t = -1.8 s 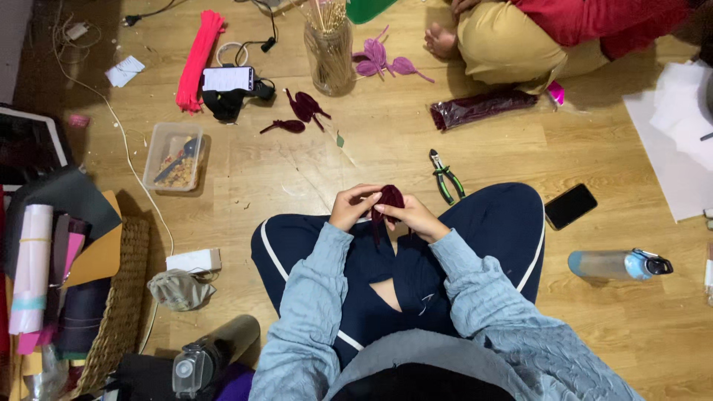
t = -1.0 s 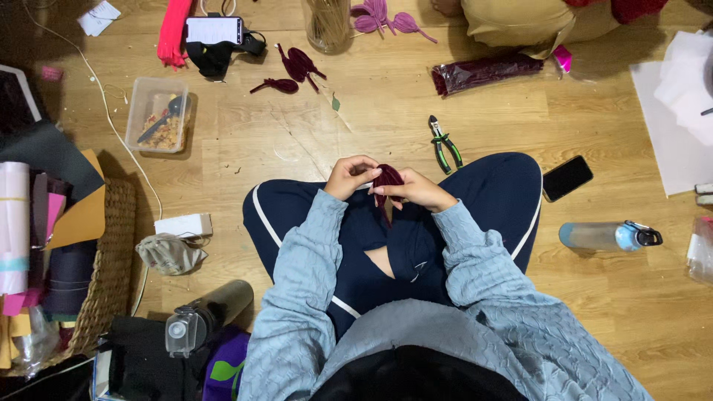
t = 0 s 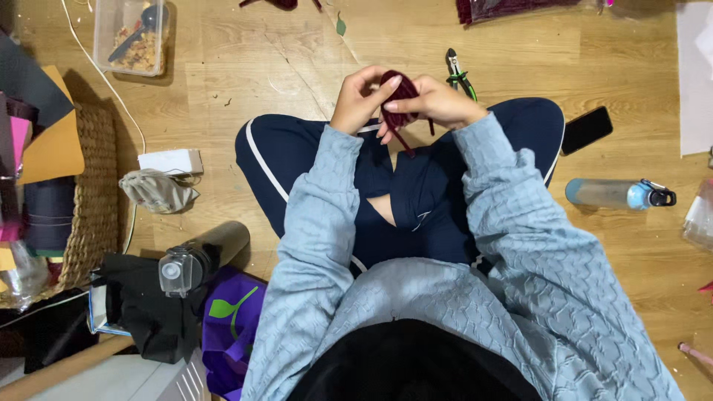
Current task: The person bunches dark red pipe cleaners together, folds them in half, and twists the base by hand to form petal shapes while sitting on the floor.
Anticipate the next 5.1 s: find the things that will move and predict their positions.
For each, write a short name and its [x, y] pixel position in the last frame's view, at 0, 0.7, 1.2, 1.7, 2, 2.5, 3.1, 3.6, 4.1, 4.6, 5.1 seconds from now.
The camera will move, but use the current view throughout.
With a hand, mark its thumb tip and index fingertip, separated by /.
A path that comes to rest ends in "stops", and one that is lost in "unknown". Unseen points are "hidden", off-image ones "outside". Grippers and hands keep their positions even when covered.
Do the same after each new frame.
dark red pipe cleaner bunch: [398, 98] [380, 83] [399, 109] [396, 116] [394, 120] [393, 113] [390, 105] [394, 116] stops
left hand: [398, 79]/[400, 78] [383, 60]/[408, 57] [391, 111]/[377, 126] [407, 122]/[411, 141] [415, 132]/[418, 140] [413, 118]/[417, 125] [407, 104]/[415, 112] [410, 117]/[427, 128] [407, 116]/[405, 125] [408, 121]/[405, 131] [404, 113]/[414, 122]
right hand: [384, 111]/[383, 124] [372, 106]/[381, 111] [404, 127]/[419, 131] [407, 125]/[420, 122] [410, 131]/[417, 127] [422, 96]/[403, 84] [407, 95]/[406, 88] [401, 99]/[407, 100] [398, 104]/[402, 103] [396, 107]/[401, 109] [406, 98]/[394, 72]

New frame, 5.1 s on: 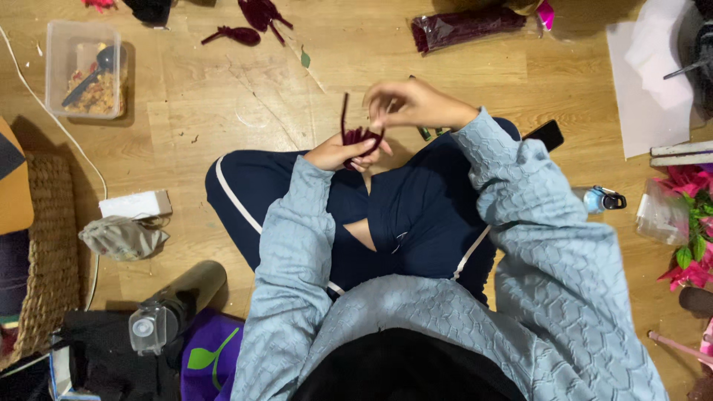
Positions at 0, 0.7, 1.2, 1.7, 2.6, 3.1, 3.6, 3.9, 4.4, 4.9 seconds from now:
dark red pipe cleaner bunch: [360, 144] [376, 142] [376, 146] [375, 144] [378, 145] [376, 145] [376, 147] [370, 139] [363, 126] [363, 129]
left hand: [374, 142]/[384, 150] [390, 138]/[407, 145] [390, 145]/[407, 147] [390, 143]/[406, 146] [392, 144]/[408, 148] [388, 144]/[405, 148] [388, 146]/[405, 147] [386, 136]/[401, 137] [373, 112]/[386, 112] [378, 112]/[388, 114]
right hand: [375, 128]/[361, 104] outside [427, 113]/[423, 104] [430, 106]/[425, 100] [430, 107]/[426, 100] [429, 108]/[425, 101] [428, 108]/[424, 102] [425, 109]/[422, 100] [365, 145]/[361, 129] [365, 149]/[363, 138]

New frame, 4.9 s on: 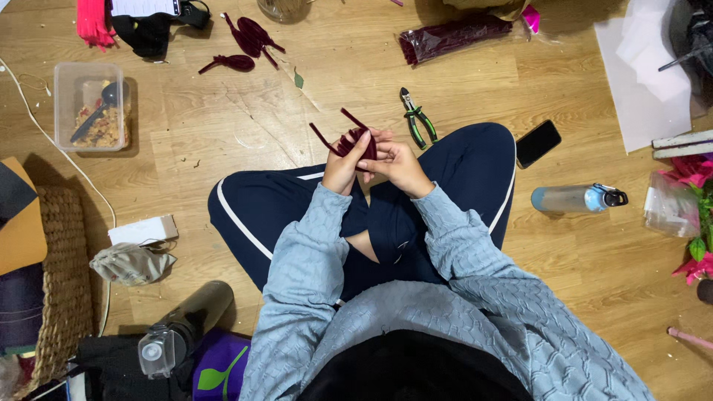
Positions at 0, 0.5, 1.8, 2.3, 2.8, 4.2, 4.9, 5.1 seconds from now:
dark red pipe cleaner bunch: [358, 147] [356, 149] [366, 158] [368, 168] [359, 156] [367, 146] [379, 175] [377, 175]
left hand: [370, 131]/[380, 131] [364, 131]/[374, 133] [374, 151]/[379, 163] [378, 158]/[383, 163] [373, 132]/[386, 134] [379, 152]/[379, 154] [394, 183]/[394, 193] [398, 183]/[393, 194]
right hand: [361, 166]/[358, 155] [357, 169]/[356, 163] [350, 160]/[348, 155] [367, 165]/[374, 153] [369, 166]/[370, 165] [376, 158]/[367, 159] [391, 168]/[388, 169] [392, 172]/[390, 169]

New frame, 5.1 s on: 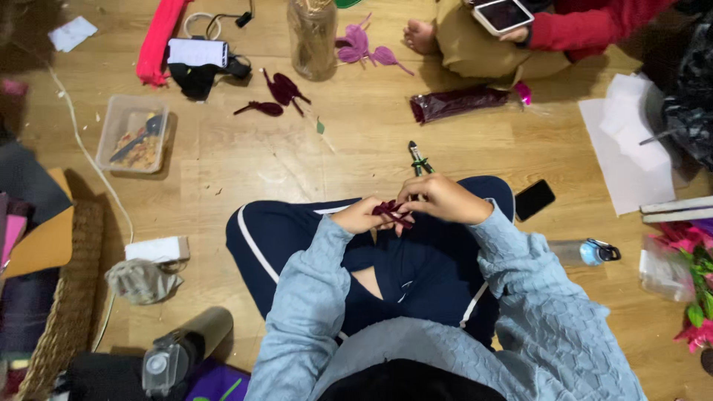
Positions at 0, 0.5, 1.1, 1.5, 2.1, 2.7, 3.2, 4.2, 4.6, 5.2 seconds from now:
dark red pipe cleaner bunch: [388, 212] [383, 208] [380, 205] [383, 209] [384, 204] [370, 201] [359, 176] [364, 179] [365, 180] [365, 186]
left hand: [406, 220]/[401, 230] [403, 215]/[396, 225] [393, 214]/[384, 224] [401, 214]/[392, 225] [398, 209]/[400, 222] [381, 204]/[382, 209] [371, 182]/[372, 188] [371, 180]/[381, 177] [373, 181]/[380, 188] [373, 187]/[380, 202]
right hand: [402, 209]/[400, 206] [396, 204]/[398, 206] [398, 203]/[391, 208] [398, 205]/[393, 206] [403, 200]/[396, 185] [380, 205]/[373, 202] [370, 180]/[358, 178] [379, 177]/[389, 170] [379, 182]/[380, 174] [381, 185]/[384, 183]

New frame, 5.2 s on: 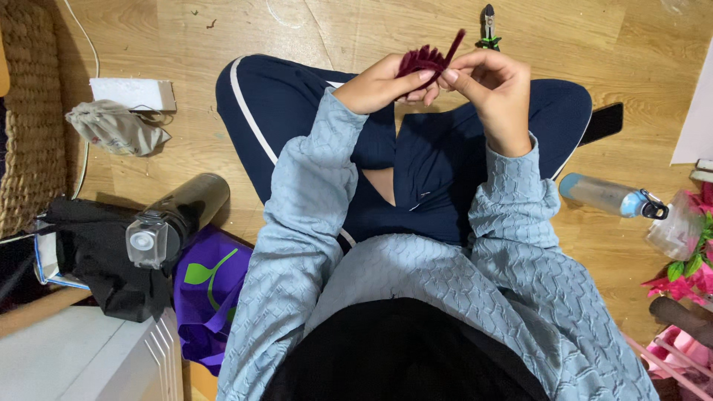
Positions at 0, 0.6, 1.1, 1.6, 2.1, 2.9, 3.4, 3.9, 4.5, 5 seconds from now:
dark red pipe cleaner bunch: [421, 68] [438, 121] [431, 139] [425, 137] [441, 114] [452, 47] [428, 56] stops
left hand: [434, 74]/[436, 97] [446, 129]/[438, 159] [440, 149]/[414, 168] [430, 146]/[407, 165] [447, 121]/[444, 133] [476, 59]/[465, 58] [450, 69]/[443, 64] [448, 63]/[444, 67] [455, 63]/[452, 64] [455, 73]/[449, 70]
right hand: [443, 72]/[448, 69] [459, 122]/[460, 126] [452, 133]/[447, 140] [450, 120]/[439, 128] [460, 107]/[459, 107] [468, 74]/[478, 77] [444, 75]/[449, 77] [451, 74]/[452, 79] [444, 78]/[434, 79] [447, 66]/[450, 69]

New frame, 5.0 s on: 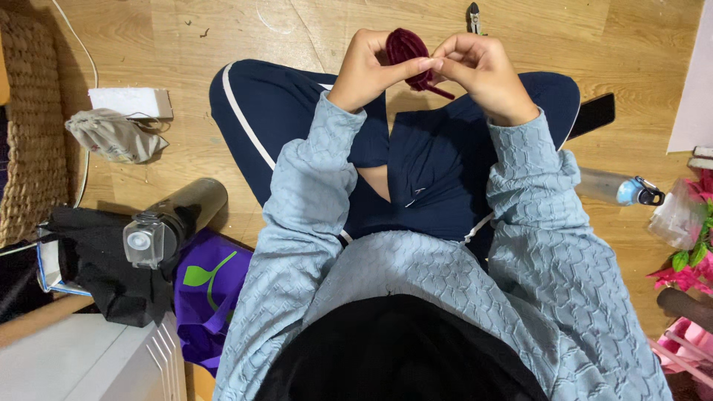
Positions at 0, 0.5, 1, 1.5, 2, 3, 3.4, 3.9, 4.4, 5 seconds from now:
dark red pipe cleaner bunch: [410, 57] [404, 55] [398, 47] [398, 49] [393, 46] [410, 58] [406, 58] [401, 49] [389, 33] [391, 34]
left hand: [435, 66]/[429, 64] [426, 58]/[419, 60] [421, 47]/[419, 43] [420, 48]/[418, 44] [414, 46]/[413, 41] [433, 61]/[426, 60] [429, 64]/[422, 61] [427, 55]/[416, 60] [413, 28]/[408, 30] [417, 29]/[413, 28]
right hand: [429, 62]/[433, 65] [433, 63]/[439, 71] [443, 44]/[446, 46] [416, 86]/[403, 75] [418, 79]/[422, 61] [415, 83]/[411, 82] [417, 71]/[406, 80] [421, 57]/[423, 64] [418, 39]/[423, 49] [417, 53]/[420, 48]

